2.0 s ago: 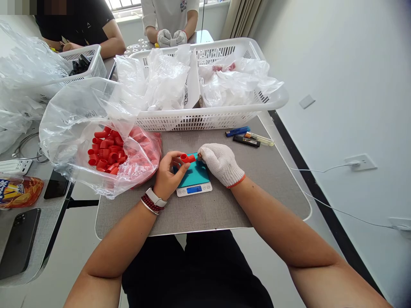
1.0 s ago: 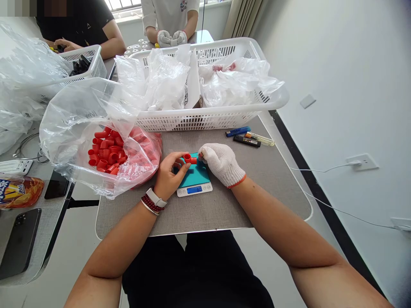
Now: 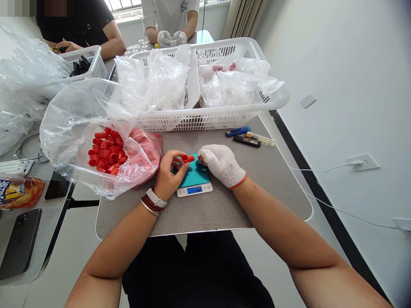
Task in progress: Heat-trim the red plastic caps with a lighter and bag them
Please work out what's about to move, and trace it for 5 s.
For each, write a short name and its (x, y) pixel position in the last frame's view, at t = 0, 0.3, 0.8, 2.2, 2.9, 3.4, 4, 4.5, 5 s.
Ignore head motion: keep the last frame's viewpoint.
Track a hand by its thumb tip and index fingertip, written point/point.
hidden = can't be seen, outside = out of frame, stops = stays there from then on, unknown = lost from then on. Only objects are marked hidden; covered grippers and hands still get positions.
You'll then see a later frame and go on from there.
green-topped lighter: (200, 158) (201, 158) (200, 159) (201, 145) stops
right hand: (202, 151)/(203, 163) (203, 149)/(203, 162) (200, 150)/(204, 163) (197, 153)/(196, 150) (192, 158)/(189, 158) (192, 158)/(189, 159) (197, 159)/(188, 160) (199, 160)/(192, 165) (198, 159)/(191, 164)

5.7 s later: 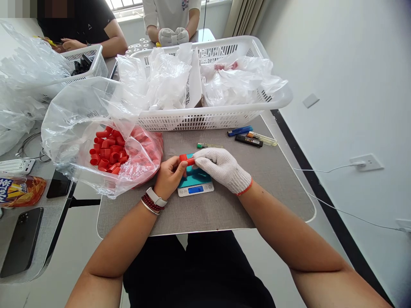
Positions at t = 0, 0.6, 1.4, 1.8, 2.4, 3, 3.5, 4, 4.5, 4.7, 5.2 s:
left hand: (189, 160)/(185, 170) (190, 161)/(186, 173) (192, 162)/(185, 175) (190, 161)/(182, 176) (193, 162)/(189, 165) (193, 162)/(190, 165) (192, 162)/(189, 168) (192, 162)/(191, 163) (188, 159)/(185, 171) (192, 161)/(190, 162) (189, 159)/(187, 169)

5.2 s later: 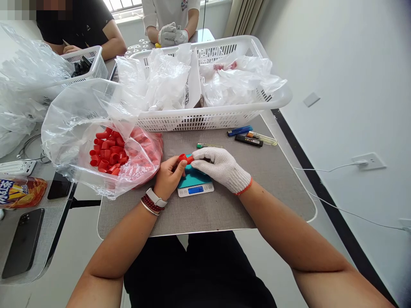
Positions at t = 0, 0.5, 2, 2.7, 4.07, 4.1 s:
left hand: (188, 160)/(186, 170) (191, 162)/(189, 163) (191, 161)/(190, 167) (187, 160)/(185, 173) (191, 166)/(195, 160) (191, 166)/(195, 160)

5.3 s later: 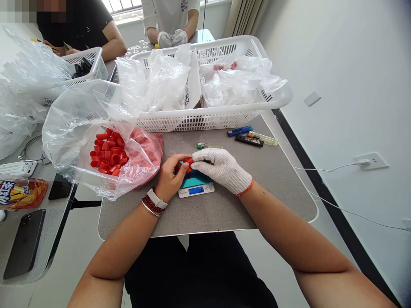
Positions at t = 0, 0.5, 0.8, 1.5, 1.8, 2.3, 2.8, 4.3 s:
left hand: (189, 163)/(191, 158) (188, 163)/(190, 160) (192, 165)/(188, 157) (191, 164)/(191, 156) (189, 161)/(188, 156) (187, 159)/(181, 156) (191, 163)/(184, 160) (191, 163)/(187, 159)
right hand: (192, 163)/(188, 165) (192, 164)/(187, 167) (191, 163)/(190, 168) (193, 160)/(190, 163) (195, 157)/(191, 157) (194, 160)/(192, 160) (194, 161)/(192, 159) (193, 161)/(191, 164)

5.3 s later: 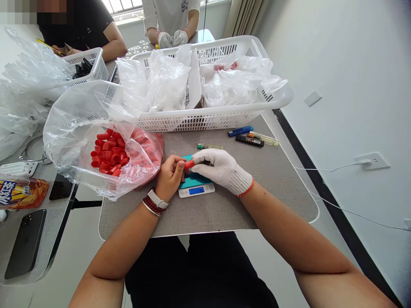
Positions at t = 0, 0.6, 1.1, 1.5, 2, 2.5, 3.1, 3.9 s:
left hand: (185, 161)/(185, 165) (188, 162)/(188, 167) (190, 164)/(184, 165) (195, 168)/(188, 159) (184, 158)/(188, 159) (189, 161)/(187, 160) (194, 165)/(193, 161) (189, 161)/(188, 155)

